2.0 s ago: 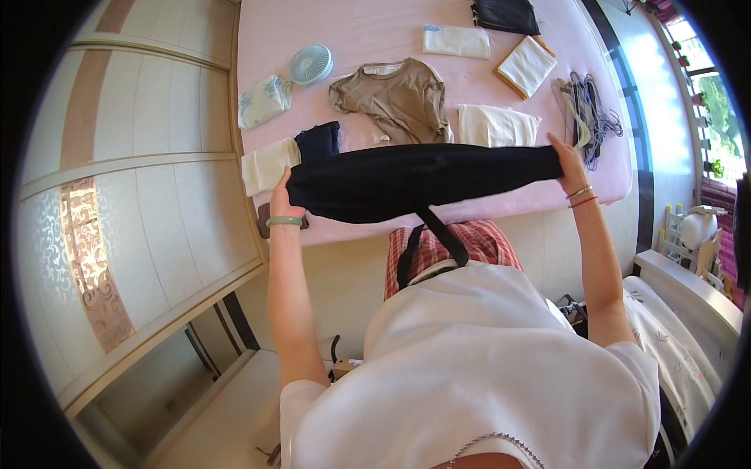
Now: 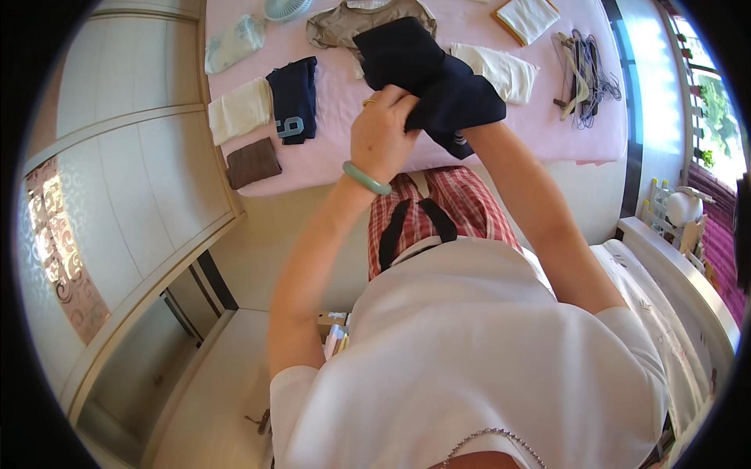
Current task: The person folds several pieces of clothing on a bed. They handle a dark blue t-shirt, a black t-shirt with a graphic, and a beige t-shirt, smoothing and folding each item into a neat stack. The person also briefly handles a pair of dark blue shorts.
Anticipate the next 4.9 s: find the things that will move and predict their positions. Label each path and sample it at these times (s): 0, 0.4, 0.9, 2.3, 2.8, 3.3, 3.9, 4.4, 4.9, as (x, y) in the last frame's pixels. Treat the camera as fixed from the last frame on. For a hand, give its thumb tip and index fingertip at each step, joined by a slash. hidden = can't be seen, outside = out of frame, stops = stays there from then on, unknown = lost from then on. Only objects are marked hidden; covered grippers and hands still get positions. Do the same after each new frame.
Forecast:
dark t-shirt with white lettering: (434, 88) (432, 104) (415, 121) (484, 173) (526, 225) (421, 132) (348, 95) (340, 92) (431, 125)
left hand: (419, 127)/(416, 99) (480, 160)/(480, 146) (392, 89)/(410, 102) (381, 181)/(380, 167) (434, 167)/(443, 154) (384, 49)/(408, 70) (296, 13)/(317, 20) (267, 9)/(271, 5) (396, 108)/(412, 91)
right hand: (422, 41)/(400, 46) (400, 46)/(376, 56) (377, 98)/(366, 93) (646, 166)/(611, 127) (690, 285)/(654, 286) (551, 107)/(563, 95) (440, 50)/(436, 53) (394, 60)/(407, 51) (388, 102)/(395, 91)

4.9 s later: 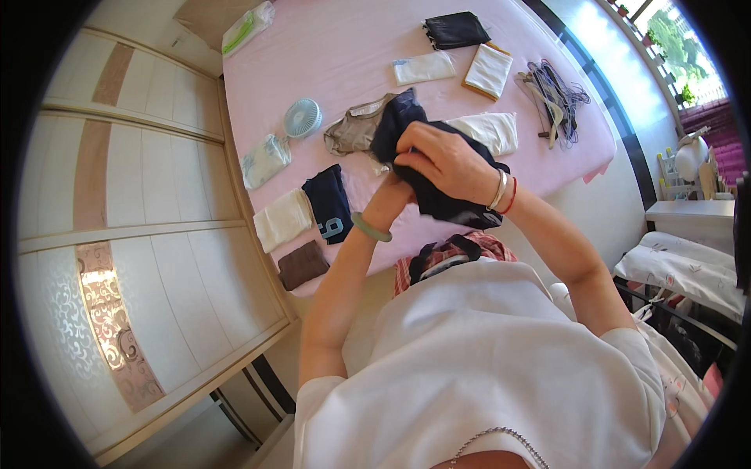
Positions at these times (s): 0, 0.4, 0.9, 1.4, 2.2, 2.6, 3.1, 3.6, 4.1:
dark t-shirt with white lettering: (440, 170) (430, 168) (427, 150) (428, 174) (439, 160) (437, 158) (395, 141) (428, 143) (400, 161)
left hand: (415, 171)/(422, 158) (400, 195)/(403, 157) (347, 165)/(358, 148) (389, 159)/(396, 139) (388, 152)/(371, 124) (342, 133)/(334, 130) (312, 124)/(307, 124) (289, 130)/(295, 121) (340, 177)/(329, 152)
right hand: (408, 154)/(410, 147) (473, 133)/(472, 133) (520, 113)/(531, 127) (503, 124)/(509, 94) (427, 118)/(426, 103) (484, 97)/(486, 84) (472, 78)/(471, 64) (482, 63)/(476, 50) (500, 54)/(496, 49)

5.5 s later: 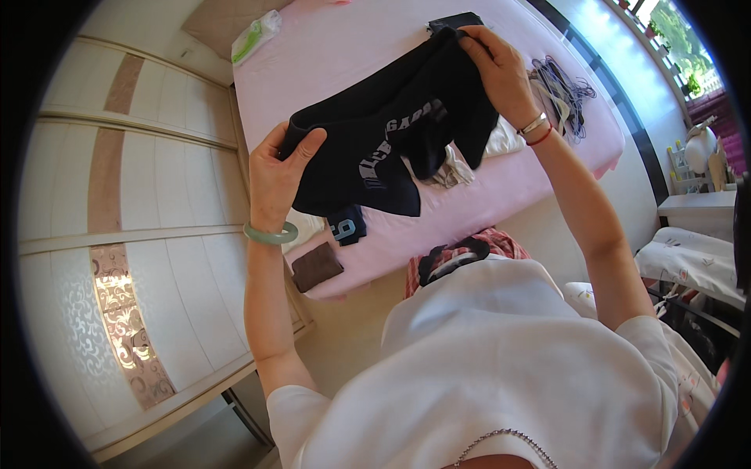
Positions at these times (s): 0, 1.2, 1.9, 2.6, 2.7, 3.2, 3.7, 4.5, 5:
dark t-shirt with white lettering: (387, 131) (407, 180) (337, 94) (341, 276) (336, 226) (356, 197) (367, 175) (377, 163) (318, 196)
left hand: (319, 132)/(312, 132) (315, 168)/(315, 165) (243, 120)/(251, 113) (268, 117)/(242, 93) (302, 155)/(271, 100) (306, 147)/(309, 121) (264, 141)/(331, 92) (347, 133)/(321, 125) (276, 170)/(248, 155)
right hand: (462, 43)/(462, 37) (435, 87)/(436, 92) (427, 16)/(425, 7) (374, 154)/(348, 117) (323, 142)/(311, 126) (337, 137)/(323, 112) (363, 119)/(358, 101) (378, 141)/(383, 108) (422, 190)/(420, 179)

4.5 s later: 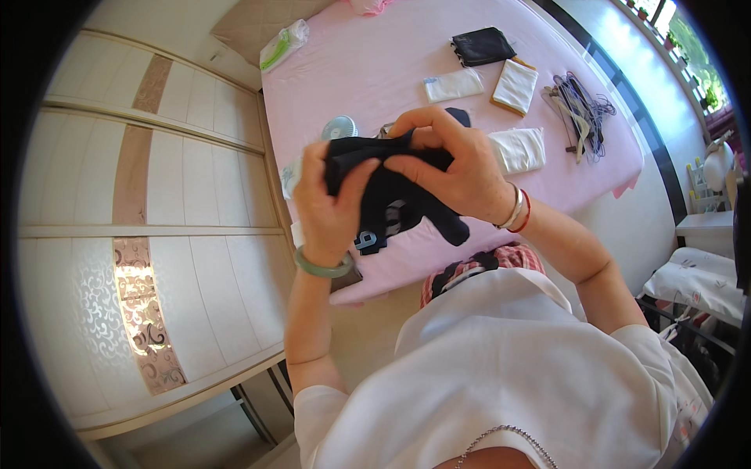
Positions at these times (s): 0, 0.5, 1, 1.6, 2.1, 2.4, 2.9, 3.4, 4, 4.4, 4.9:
dark t-shirt with white lettering: (397, 185) (341, 211) (347, 215) (357, 208) (353, 213) (360, 241) (368, 244) (345, 197) (399, 201) (471, 278) (484, 284)
left hand: (370, 156)/(346, 147) (304, 186)/(278, 171) (284, 204)/(253, 189) (282, 211)/(254, 200) (298, 228)/(264, 210) (300, 248)/(266, 225) (311, 293)/(273, 256) (238, 205)/(221, 204) (345, 256)/(322, 240) (427, 330)/(444, 332) (489, 344)/(517, 296)
right hand: (398, 165)/(404, 135) (440, 209)/(438, 197) (429, 202)/(428, 222) (482, 171)/(472, 155) (418, 220)/(413, 188) (440, 249)/(436, 230) (446, 222)/(440, 212) (461, 139)/(455, 117) (503, 138)/(495, 124) (538, 175)/(540, 172) (556, 233)/(551, 216)

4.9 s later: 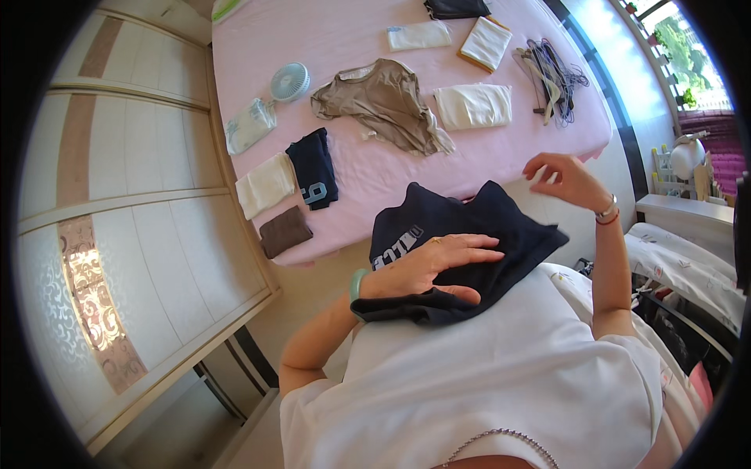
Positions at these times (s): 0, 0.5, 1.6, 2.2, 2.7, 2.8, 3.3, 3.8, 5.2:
dark t-shirt with white lettering: (464, 240) (465, 241) (454, 251) (457, 248) (455, 246) (456, 249) (459, 242) (443, 250) (428, 204)
left hand: (474, 310)/(500, 255) (471, 295)/(497, 266) (482, 291)/(514, 272) (475, 283)/(501, 255) (476, 282)/(501, 256) unknown
right hand: (535, 189)/(530, 171) (568, 219)/(559, 214) (454, 224)/(422, 207) (522, 185)/(523, 195) (543, 222)/(528, 200) (537, 223)/(518, 199) (534, 169)/(525, 168) (427, 256)/(415, 244) (469, 179)/(458, 178)

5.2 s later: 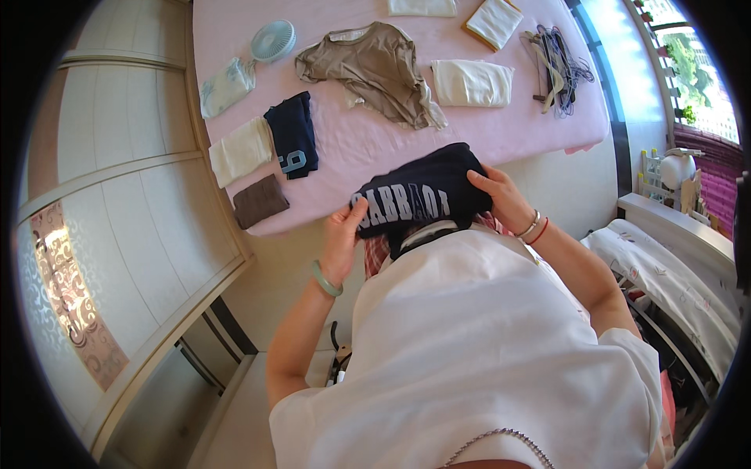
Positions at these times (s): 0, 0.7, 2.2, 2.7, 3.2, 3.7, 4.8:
dark t-shirt with white lettering: (422, 193) (406, 182) (376, 152) (369, 137) (370, 129) (369, 123) (365, 135)
left hand: (362, 200)/(375, 201) (347, 189)/(342, 182) (363, 188)/(346, 179) (357, 125)/(349, 116) (375, 107)/(369, 109) (377, 111)/(372, 109) (325, 123)/(324, 114)
right hand: (470, 173)/(456, 167) (439, 149)/(439, 126) (411, 169)/(419, 150) (391, 112)/(395, 109) (390, 97)/(388, 93) (376, 102)/(371, 99) (387, 106)/(393, 103)

